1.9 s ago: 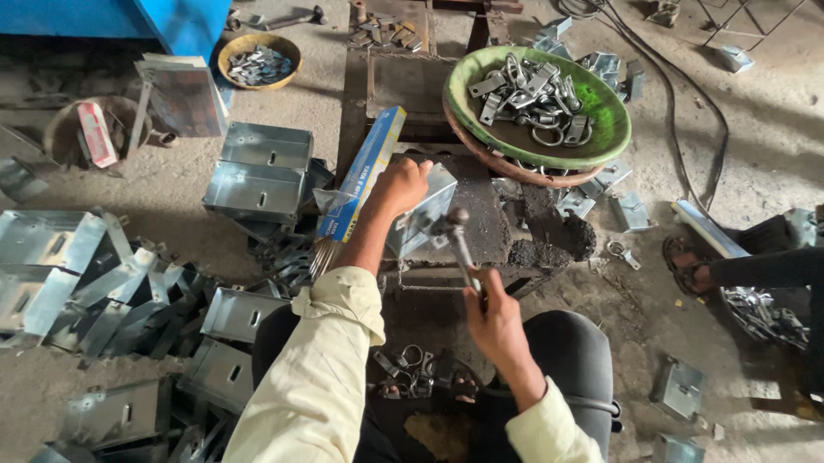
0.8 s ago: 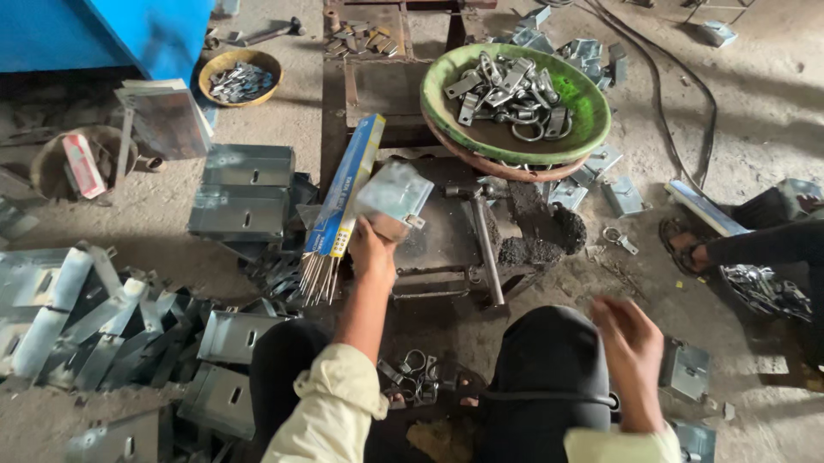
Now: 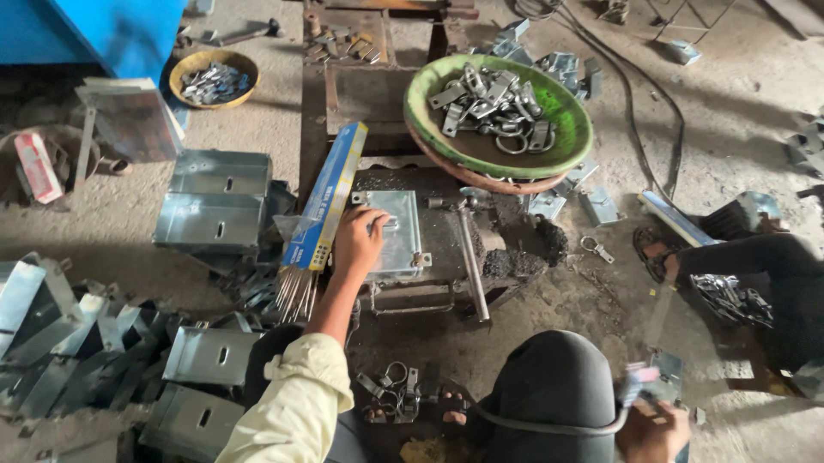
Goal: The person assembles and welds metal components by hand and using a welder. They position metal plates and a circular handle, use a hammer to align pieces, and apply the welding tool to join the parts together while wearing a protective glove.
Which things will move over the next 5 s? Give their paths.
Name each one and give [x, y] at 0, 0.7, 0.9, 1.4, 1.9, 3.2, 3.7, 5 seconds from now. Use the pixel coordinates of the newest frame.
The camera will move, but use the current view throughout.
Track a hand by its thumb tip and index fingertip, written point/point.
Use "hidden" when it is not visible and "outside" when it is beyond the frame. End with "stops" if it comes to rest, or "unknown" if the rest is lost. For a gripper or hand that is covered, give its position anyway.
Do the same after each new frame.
red and black welding electrode holder: [640, 390] [511, 326] [504, 324] [491, 324] stops
right hand: [657, 400]/[650, 379] [469, 351]/[523, 315] [463, 352]/[514, 317] [451, 352]/[501, 315] [450, 353]/[499, 315] [447, 352]/[493, 311] stops

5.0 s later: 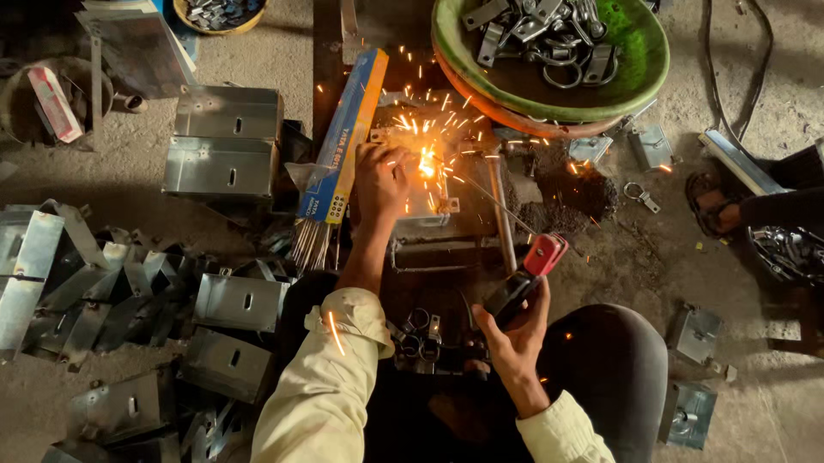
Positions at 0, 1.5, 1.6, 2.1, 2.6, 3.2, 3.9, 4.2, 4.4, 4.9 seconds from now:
galvanized metal box with ring handle: [416, 176] [416, 176] [416, 176] [416, 176] [416, 176] [416, 176] [416, 176] [411, 185] [395, 168] [434, 266]
red and black welding electrode holder: [525, 279] [519, 278] [518, 279] [517, 276] [513, 277] [623, 299] hidden hidden hidden hidden
left hand: [399, 166]/[409, 154] [401, 162]/[406, 156] [403, 162]/[407, 158] [403, 167]/[406, 156] [403, 163]/[407, 157] [399, 165]/[407, 155] [454, 224]/[376, 196] [445, 222]/[372, 199] [407, 200]/[352, 204] [358, 288]/[407, 267]
right hand: [477, 310]/[528, 268] [475, 309]/[530, 265] [475, 309]/[528, 264] [471, 313]/[523, 265] [473, 312]/[516, 269] [597, 318]/[615, 295] [626, 387]/[627, 387] [663, 368]/[668, 354] [634, 368]/[635, 348] [415, 358]/[417, 310]

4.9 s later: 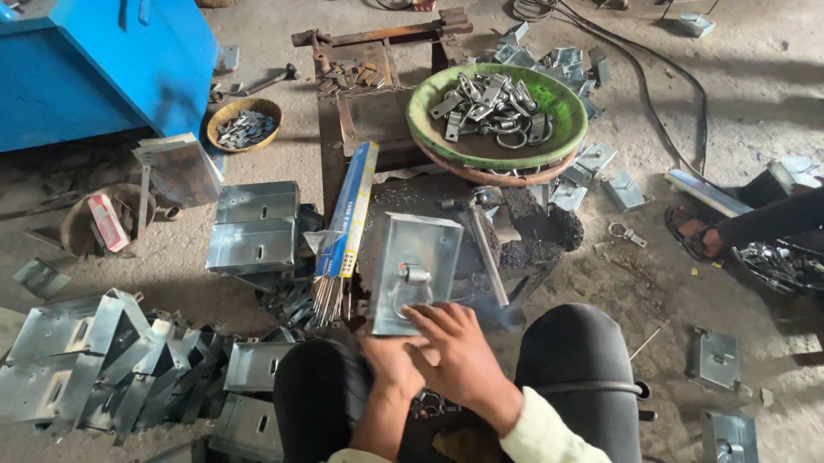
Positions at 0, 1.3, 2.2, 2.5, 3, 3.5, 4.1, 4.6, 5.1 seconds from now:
galvanized metal box with ring handle: [417, 273] [407, 231] stops
red and black welding electrode holder: hidden [646, 407] [474, 273] [482, 263] [508, 264] [508, 264] [514, 265] [507, 267] [511, 275]
left hand: [367, 317]/[405, 297] [380, 267]/[358, 216] [445, 397]/[445, 382] [439, 396]/[437, 382] [441, 399]/[437, 381] [439, 397]/[431, 380] [438, 396]/[431, 379] [439, 392]/[430, 379] [436, 395]/[427, 384]
right hand: [414, 351]/[410, 310] [644, 386]/[604, 406] [458, 295]/[487, 257] [468, 286]/[497, 246] [488, 292]/[527, 254] [489, 292]/[524, 255] [502, 285]/[528, 258] [491, 292]/[524, 255] [503, 288]/[525, 263]

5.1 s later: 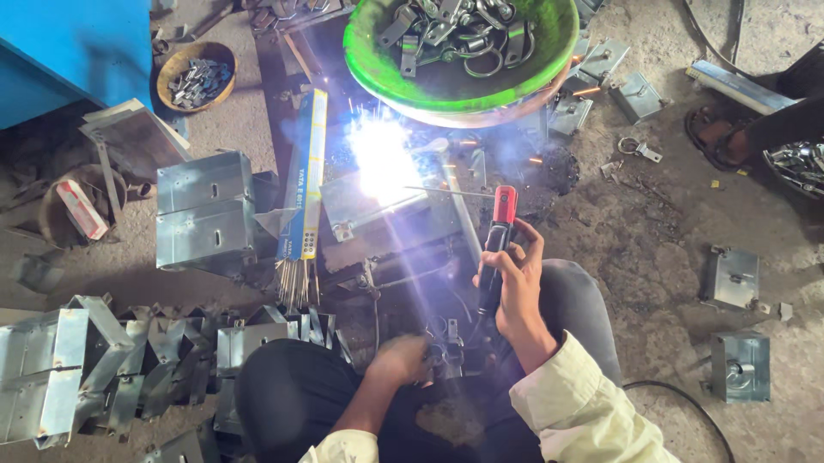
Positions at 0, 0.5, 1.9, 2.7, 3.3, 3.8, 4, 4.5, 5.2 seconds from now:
red and black welding electrode holder: [497, 239] [493, 236] [329, 340] [307, 330] [307, 324] [306, 326] [306, 329] [610, 278] hidden
left hand: [434, 361]/[424, 350] [432, 362]/[425, 346] [468, 331]/[466, 317] [425, 308]/[435, 300] [428, 306]/[435, 298] [443, 313]/[445, 294] [462, 323]/[458, 300] [401, 313]/[396, 285] [360, 246]/[305, 194]
right hand: [488, 258]/[515, 220] [480, 256]/[511, 214] [343, 375]/[312, 341] [319, 368]/[286, 325] [324, 366]/[287, 321] [324, 367]/[287, 324] [326, 369]/[289, 327] [602, 315]/[615, 268] [660, 326]/[657, 320]

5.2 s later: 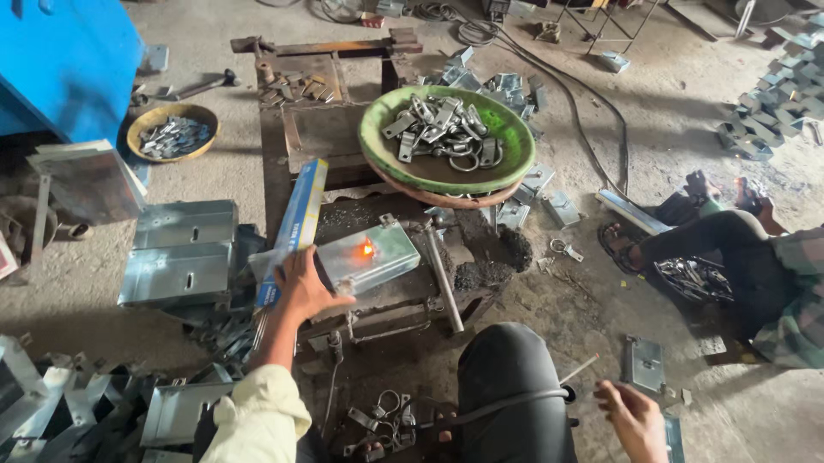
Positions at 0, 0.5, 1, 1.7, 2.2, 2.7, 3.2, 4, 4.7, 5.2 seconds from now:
galvanized metal box with ring handle: [367, 257] [418, 295] [627, 352] hidden hidden hidden hidden hidden hidden hidden
galvanized metal box with slot: outside outside outside outside outside outside [336, 267] [353, 299] [338, 285] [358, 281]
steel ring handle with latch plate: hidden hidden hidden hidden hidden hidden hidden [430, 142] [394, 243] [356, 304]
left hand: [351, 298]/[308, 245] [379, 333]/[392, 338] [381, 382]/[380, 341] [175, 422]/[160, 404] outside outside [326, 303]/[320, 287] [383, 347]/[399, 315] [365, 310]/[346, 283] [350, 306]/[353, 303]
right hand: [598, 386]/[595, 383] [413, 381]/[414, 347] [617, 376]/[633, 374] [603, 197]/[590, 200] [354, 376]/[338, 353] [378, 350]/[371, 332] [395, 318]/[393, 309] [426, 152]/[428, 135] [398, 250]/[403, 230] [354, 312]/[356, 288]

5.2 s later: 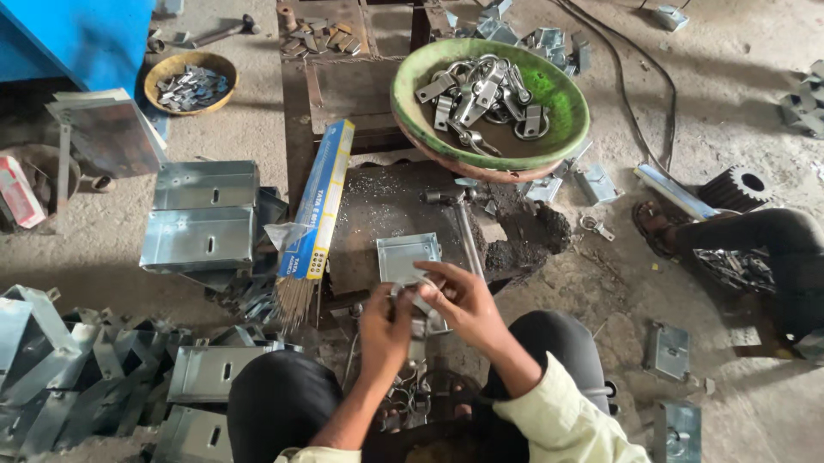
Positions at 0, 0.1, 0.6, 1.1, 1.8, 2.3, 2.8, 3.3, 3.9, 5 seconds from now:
ball-peen hammer: [469, 237] [469, 237] [469, 237] [469, 237] [469, 237] [470, 239] [512, 312] [487, 320] [509, 304] [463, 271]
galvanized metal box with slot: [411, 270] [411, 270] [411, 270] [426, 282] [421, 281] [419, 284] [422, 284] [422, 288] [402, 228] [390, 232]
steel ring handle with latch plate: [415, 296] [394, 296] [420, 304] [414, 280] [416, 284] [427, 299] [430, 296] [422, 299] hidden hidden
left hand: [407, 297]/[408, 292] [386, 282]/[389, 286] [428, 317]/[413, 326] [421, 306]/[425, 294] [426, 310]/[430, 304] [439, 344]/[430, 332] [445, 343]/[436, 328] [439, 344]/[430, 327] [406, 173]/[390, 195] [382, 180]/[373, 211]
right hand: [415, 307]/[415, 279] [408, 313]/[406, 282] [429, 306]/[425, 292] [455, 265]/[453, 234] [464, 270]/[474, 246] [469, 277]/[483, 262] [501, 364]/[519, 323] [482, 336]/[487, 295] [497, 329]/[513, 293] [449, 286]/[455, 254]

